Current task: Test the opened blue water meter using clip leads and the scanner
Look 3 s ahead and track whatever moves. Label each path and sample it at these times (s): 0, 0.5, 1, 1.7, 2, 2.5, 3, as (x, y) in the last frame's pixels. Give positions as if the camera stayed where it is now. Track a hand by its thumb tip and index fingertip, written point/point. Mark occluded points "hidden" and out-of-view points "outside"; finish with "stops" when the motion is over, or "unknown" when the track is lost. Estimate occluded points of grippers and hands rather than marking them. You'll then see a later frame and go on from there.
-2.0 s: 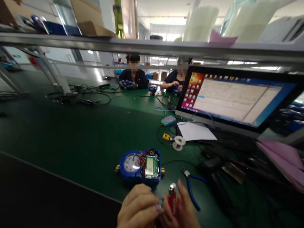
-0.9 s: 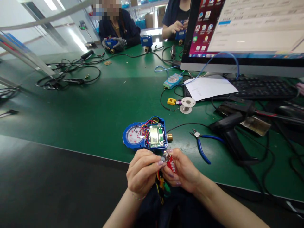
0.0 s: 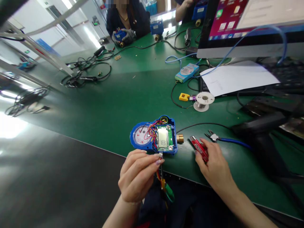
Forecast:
bunch of colored clip leads: (164, 184) (166, 175) (166, 174) (167, 176) (169, 177) stops
left hand: (158, 165)/(160, 165) (160, 158)/(164, 158) (158, 156)/(163, 155) (161, 152)/(162, 153) (161, 154)/(163, 156) stops
right hand: (197, 152)/(199, 140) (194, 155)/(193, 145) stops

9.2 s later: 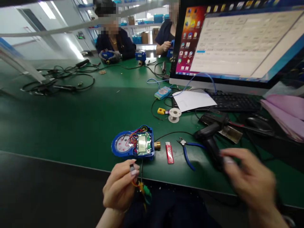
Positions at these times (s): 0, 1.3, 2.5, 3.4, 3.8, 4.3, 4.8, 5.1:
red lighter: (169, 153) (157, 174) (159, 174) (172, 147) stops
bunch of colored clip leads: (143, 188) (147, 196) (150, 192) (138, 187) (125, 184) (126, 182) (127, 181) (133, 180)
left hand: (136, 172)/(137, 174) (148, 177)/(147, 180) (150, 175)/(151, 178) (136, 161)/(133, 165) (127, 155)/(123, 163) (126, 153)/(122, 154) (128, 153)/(128, 155) (132, 158)/(132, 158)
right hand: (208, 164)/(201, 156) (155, 158)/(161, 184) (156, 158)/(162, 185) (170, 151)/(171, 140) (169, 152)/(170, 143) stops

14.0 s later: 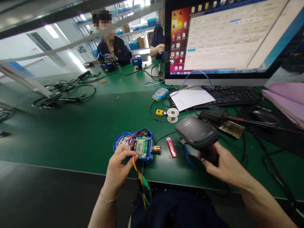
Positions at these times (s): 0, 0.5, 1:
black handheld barcode scanner: (199, 136) (178, 156) (181, 158)
right hand: (203, 160)/(198, 147) (189, 172)/(185, 169) (191, 173)/(184, 170)

